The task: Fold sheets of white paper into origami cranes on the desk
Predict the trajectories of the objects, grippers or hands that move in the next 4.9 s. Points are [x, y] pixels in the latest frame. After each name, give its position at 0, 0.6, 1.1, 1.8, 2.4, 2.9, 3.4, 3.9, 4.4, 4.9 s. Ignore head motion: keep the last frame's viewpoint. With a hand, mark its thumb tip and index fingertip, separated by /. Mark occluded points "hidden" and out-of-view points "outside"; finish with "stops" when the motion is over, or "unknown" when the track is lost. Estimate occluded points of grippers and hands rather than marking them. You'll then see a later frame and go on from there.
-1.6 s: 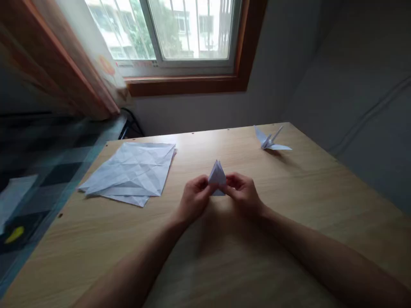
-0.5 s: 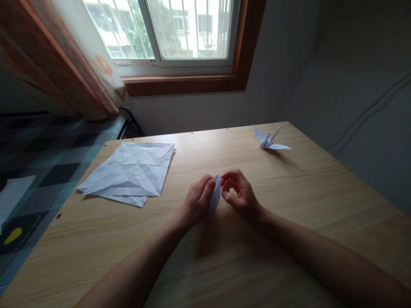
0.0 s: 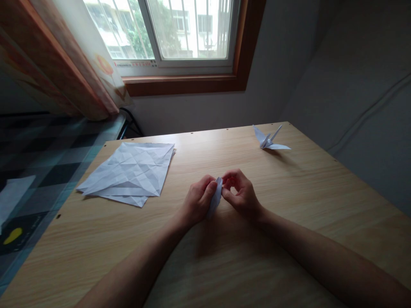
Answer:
white origami crane: [216, 194] [215, 193] [212, 190] [216, 194] [217, 183] [215, 186] [217, 188] [218, 192] [216, 189] [215, 185]
left hand: [216, 181]/[214, 193] [221, 186]/[215, 191] [218, 183]/[210, 183] [225, 195]/[213, 192] [216, 183]/[215, 189] [214, 179]/[214, 187] [216, 180]/[215, 187] [216, 181]/[211, 191] [214, 179]/[209, 190] [221, 185]/[214, 187]
right hand: [222, 190]/[225, 182] [222, 189]/[225, 181] [220, 190]/[221, 174] [216, 188]/[222, 187] [229, 174]/[228, 173] [222, 185]/[226, 172] [225, 187]/[227, 172] [229, 185]/[229, 182] [228, 186]/[225, 182] [226, 182]/[227, 184]

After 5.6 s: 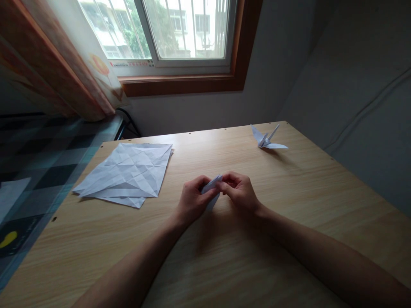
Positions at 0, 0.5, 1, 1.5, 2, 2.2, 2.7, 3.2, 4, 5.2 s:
white origami crane: [213, 189] [215, 187] [215, 178] [215, 180] [217, 167] [219, 166] [218, 163] [246, 146] [244, 142] [244, 142]
left hand: [219, 187]/[213, 191] [213, 182]/[208, 181] [222, 195]/[215, 190] [214, 187]/[217, 194] [192, 171]/[194, 178] [192, 171]/[192, 176] [187, 170]/[186, 174] [192, 167]/[193, 174] [192, 167]/[193, 174] [180, 183]/[160, 160]
right hand: [217, 183]/[218, 185] [220, 176]/[227, 182] [213, 197]/[218, 190] [217, 188]/[220, 187] [243, 161]/[245, 166] [247, 159]/[250, 163] [248, 159]/[250, 162] [265, 150]/[265, 153] [273, 146]/[277, 152] [271, 149]/[275, 152]

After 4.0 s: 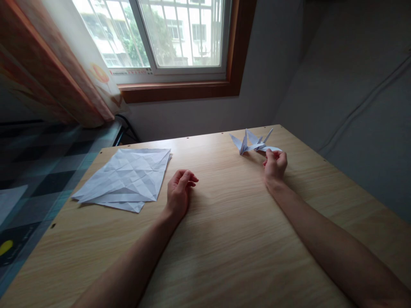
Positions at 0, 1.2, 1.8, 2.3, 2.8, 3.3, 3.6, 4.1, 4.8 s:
creased white paper sheet: [128, 174] [128, 174] [131, 170] [230, 205] [228, 208] [227, 209] stops
left hand: [190, 171]/[192, 178] [179, 187]/[159, 165] [149, 180]/[151, 184] [194, 204]/[194, 210] [224, 219]/[214, 185] [215, 217]/[205, 180] [202, 213]/[193, 179] [203, 213]/[195, 179] unknown
right hand: [269, 149]/[273, 154] [266, 152]/[270, 154] [266, 153]/[269, 154] [266, 154]/[269, 155] [234, 179]/[236, 157] [223, 206]/[221, 176] [236, 193]/[237, 169] [242, 181]/[247, 163] [241, 181]/[249, 157]

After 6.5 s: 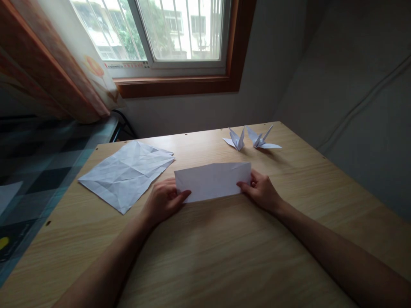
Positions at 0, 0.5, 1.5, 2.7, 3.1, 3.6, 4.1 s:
creased white paper sheet: [213, 181] [214, 178] [215, 180] [216, 184] [218, 193] [219, 195] [209, 186]
left hand: [190, 192]/[179, 204] [205, 199]/[204, 176] [200, 195]/[195, 173] [209, 215]/[208, 190] [204, 197]/[192, 167] [210, 212]/[215, 206] [209, 207]/[212, 205]
right hand: [238, 183]/[238, 179] [227, 185]/[233, 158] [232, 198]/[231, 173] [223, 182]/[220, 171] [223, 184]/[221, 183] [224, 180]/[224, 172] [231, 212]/[227, 210]

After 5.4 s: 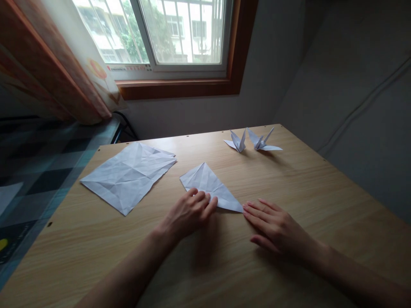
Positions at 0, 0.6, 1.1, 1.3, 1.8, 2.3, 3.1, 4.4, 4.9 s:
creased white paper sheet: [209, 187] [219, 181] [219, 196] [216, 192] [214, 191] [216, 192] [216, 190] [216, 180] [213, 182]
left hand: [211, 205]/[215, 204] [207, 187]/[199, 178] [207, 200]/[213, 187] [210, 206]/[215, 187] [211, 205]/[218, 187] [215, 214]/[217, 189] [218, 217]/[216, 190] [222, 207]/[203, 169] unknown
right hand: [253, 233]/[241, 216] [243, 201]/[228, 200] [238, 205]/[230, 206] [235, 198]/[228, 192] [226, 190]/[221, 180] [233, 218]/[227, 188] [235, 196]/[231, 197] [215, 187]/[225, 192] [207, 200]/[212, 176]

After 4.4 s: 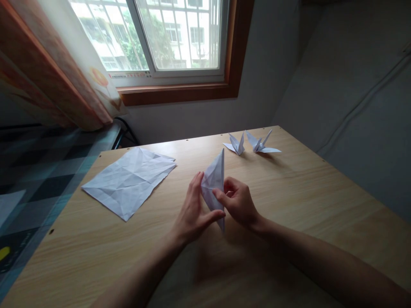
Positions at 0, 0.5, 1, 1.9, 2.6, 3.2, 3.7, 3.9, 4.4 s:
creased white paper sheet: [215, 184] [212, 185] [211, 194] [215, 199] [213, 198] [218, 202] stops
right hand: [214, 191]/[224, 196] [206, 204]/[211, 180] [216, 196]/[212, 177] [224, 186]/[219, 182] [218, 215]/[215, 191] [230, 222]/[227, 190] [224, 222]/[225, 220] [229, 213]/[231, 221] [231, 205]/[233, 211]

